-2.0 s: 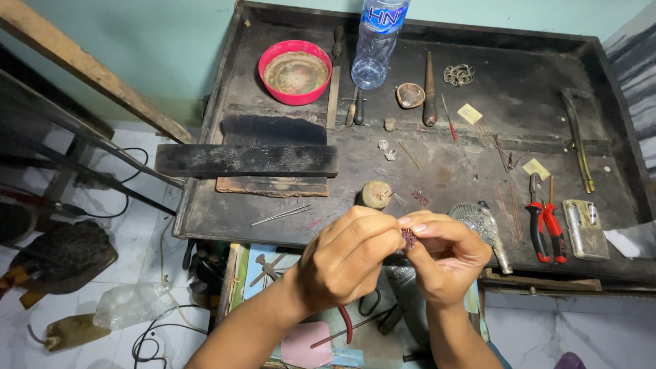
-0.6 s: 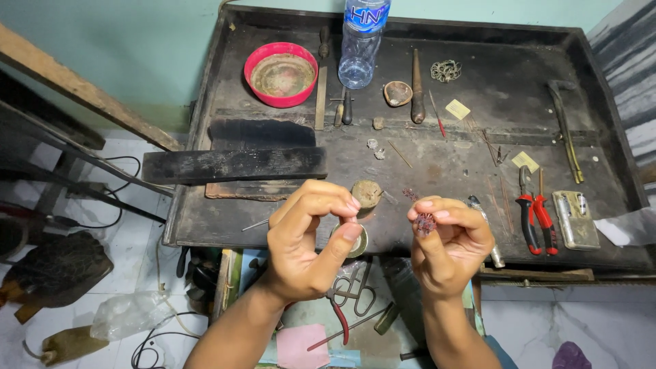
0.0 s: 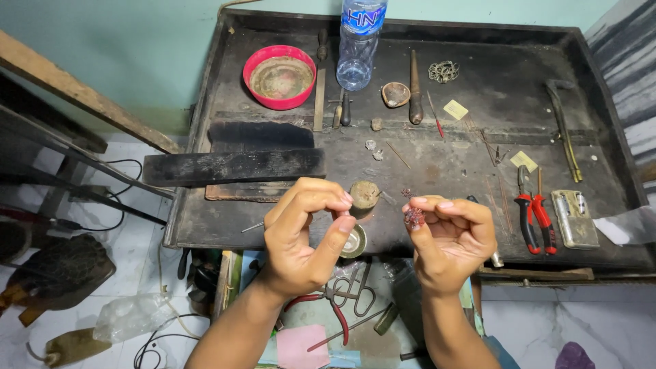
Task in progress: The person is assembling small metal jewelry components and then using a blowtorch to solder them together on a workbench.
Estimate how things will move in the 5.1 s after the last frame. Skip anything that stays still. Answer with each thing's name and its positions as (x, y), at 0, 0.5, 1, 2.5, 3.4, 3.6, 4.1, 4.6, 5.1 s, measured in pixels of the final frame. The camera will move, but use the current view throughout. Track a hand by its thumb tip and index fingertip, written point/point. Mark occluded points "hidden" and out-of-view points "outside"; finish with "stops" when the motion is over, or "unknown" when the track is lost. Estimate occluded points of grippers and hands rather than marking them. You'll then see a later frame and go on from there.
small copper filigree jewelry piece: (414, 218) (412, 218) (369, 238) (396, 220) (389, 224) stops
left hand: (351, 214)/(346, 208) (343, 226)/(341, 221) (318, 246)/(318, 235) (322, 235)/(327, 234) (325, 235)/(327, 234) stops
right hand: (412, 221)/(444, 214) (408, 218)/(429, 218) (368, 239)/(377, 237) (398, 227)/(405, 215) (392, 233)/(397, 216) (391, 233)/(395, 216) (390, 234)/(395, 217) stops

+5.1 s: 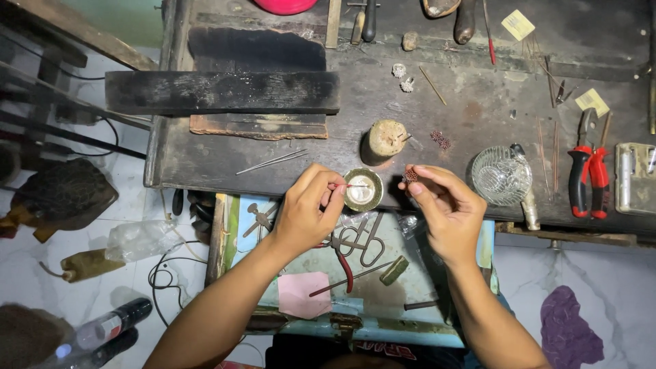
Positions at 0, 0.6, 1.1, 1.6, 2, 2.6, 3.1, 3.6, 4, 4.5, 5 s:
small copper filigree jewelry piece: (410, 175) (408, 196) (399, 205) (397, 208) (396, 208) (396, 208) (396, 207) (409, 189) (409, 188) (408, 198) (403, 201)
thin red-handled applicator stick: (352, 186) (371, 211) (376, 217) (374, 216) (374, 216) (376, 217) (376, 217) (349, 190) (348, 192) (379, 212) (378, 210)
left hand: (341, 184)/(342, 185) (346, 209)/(349, 209) (352, 220)/(357, 218) (353, 221)/(358, 219) (354, 221)/(359, 221) (353, 225)/(360, 225) (352, 227)/(359, 227) (334, 191)/(334, 192) (335, 192)/(335, 196) (354, 218)/(359, 219) (356, 216)/(359, 216)
right hand: (414, 184)/(419, 170) (411, 200)/(413, 189) (404, 209)/(402, 199) (405, 210)/(398, 198) (404, 209)/(397, 199) (402, 209)/(397, 199) (401, 209)/(399, 201) (414, 193)/(418, 185) (412, 193)/(418, 187) (408, 204)/(417, 194) (403, 211)/(414, 197)

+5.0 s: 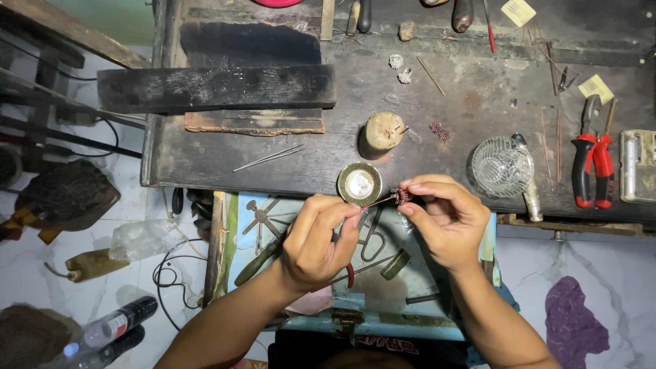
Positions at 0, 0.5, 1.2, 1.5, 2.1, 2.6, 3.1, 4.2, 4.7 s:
small copper filigree jewelry piece: (401, 195) (399, 196) (399, 193) (400, 182) (399, 177) (399, 178) (399, 179) (391, 196) (390, 197)
thin red-handled applicator stick: (374, 204) (374, 204) (366, 201) (350, 184) (351, 179) (351, 181) (353, 183) (368, 203) (369, 202)
left hand: (352, 210)/(355, 210) (351, 209)/(355, 209) (345, 207)/(350, 207) (336, 184)/(336, 184) (337, 181)/(338, 182) (338, 183)/(340, 185) (336, 182)/(338, 184) (350, 203)/(354, 203) (351, 206)/(356, 204)
right hand: (401, 205)/(412, 190) (399, 206)/(410, 193) (398, 202)/(409, 191) (406, 186)/(409, 181) (403, 183)/(408, 171) (404, 184)/(411, 174) (404, 184)/(409, 175) (399, 197)/(394, 191) (398, 197)/(392, 191)

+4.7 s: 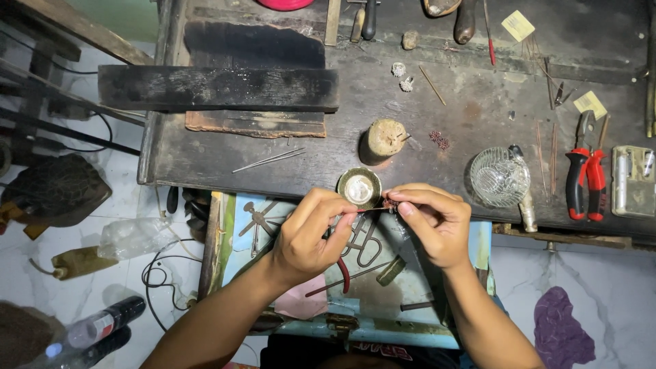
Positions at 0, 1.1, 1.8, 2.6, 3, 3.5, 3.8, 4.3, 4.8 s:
small copper filigree jewelry piece: (390, 204) (389, 205) (389, 206) (388, 205) (394, 196) (395, 187) (395, 188) (394, 195) (391, 197)
thin red-handled applicator stick: (370, 209) (371, 212) (372, 213) (371, 212) (350, 195) (345, 193) (348, 193) (368, 203) (368, 205)
left hand: (352, 212)/(357, 211) (349, 212)/(356, 210) (352, 212)/(359, 211) (350, 213)/(357, 211) (334, 195)/(338, 197) (333, 194)/(333, 194) (336, 196)/(336, 197) (345, 206)/(351, 206) (346, 205)/(353, 206)
right hand: (398, 205)/(392, 198) (398, 205)/(391, 200) (397, 205)/(391, 199) (396, 206)/(390, 200) (401, 195)/(398, 188) (400, 191)/(404, 182) (399, 193)/(404, 184) (391, 204)/(398, 191) (388, 206)/(397, 193)

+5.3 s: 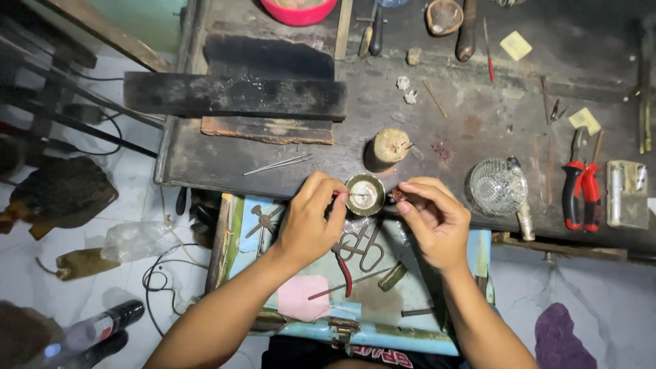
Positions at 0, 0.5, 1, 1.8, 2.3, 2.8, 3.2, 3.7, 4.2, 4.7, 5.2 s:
small copper filigree jewelry piece: (396, 196) (388, 202) (363, 201) (292, 96) stops
light blue workbench drawer: (350, 274) (350, 274) (350, 274) (350, 274) (350, 274) (350, 274) (350, 274) (350, 274) (350, 274) (341, 250) (347, 248)
left hand: (343, 193)/(343, 193) (375, 220)/(366, 212) (360, 207)/(355, 204) (294, 105)/(284, 101) (292, 104)/(286, 94) (293, 103)/(286, 99) (291, 105)/(285, 97) (296, 106)/(286, 97) (295, 112)/(280, 92) (295, 113)/(279, 96) (294, 106)/(285, 98)
right hand: (397, 201)/(400, 186) (386, 208)/(401, 202) (367, 219)/(382, 211) (359, 236)/(367, 240) (322, 285)/(333, 283) (305, 309)/(317, 304) (302, 316)/(309, 309) (298, 325)/(298, 324) (291, 334)/(288, 311) (311, 305)/(288, 281) (307, 290)/(301, 260)

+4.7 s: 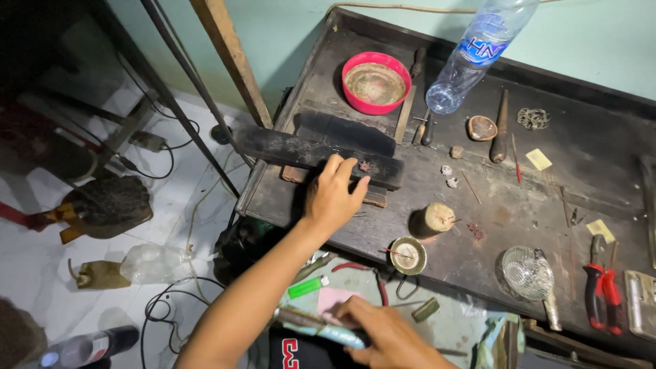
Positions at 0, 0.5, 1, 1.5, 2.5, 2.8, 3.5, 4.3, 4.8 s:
metal blowtorch with hose: hidden hidden hidden hidden (112, 165) (87, 273) (297, 269) (403, 276) (403, 275)
green lighter: (306, 287) (306, 287) (306, 287) (306, 287) (306, 287) (306, 287) (306, 287) (334, 261) (375, 236)
left hand: (366, 178)/(355, 163) (366, 172)/(360, 165) (366, 173)/(358, 165) (271, 189)/(268, 185) (128, 175)/(141, 174) (120, 303)/(139, 319) (326, 318)/(332, 315) (319, 267)/(321, 266) (372, 214)/(391, 233)
right hand: (354, 349)/(338, 320) (348, 335)/(347, 305) (349, 336)/(345, 305) (346, 333)/(346, 302) (350, 340)/(363, 325) (357, 334)/(371, 322) (314, 339)/(314, 338) (388, 337)/(401, 298) (384, 339)/(411, 291)

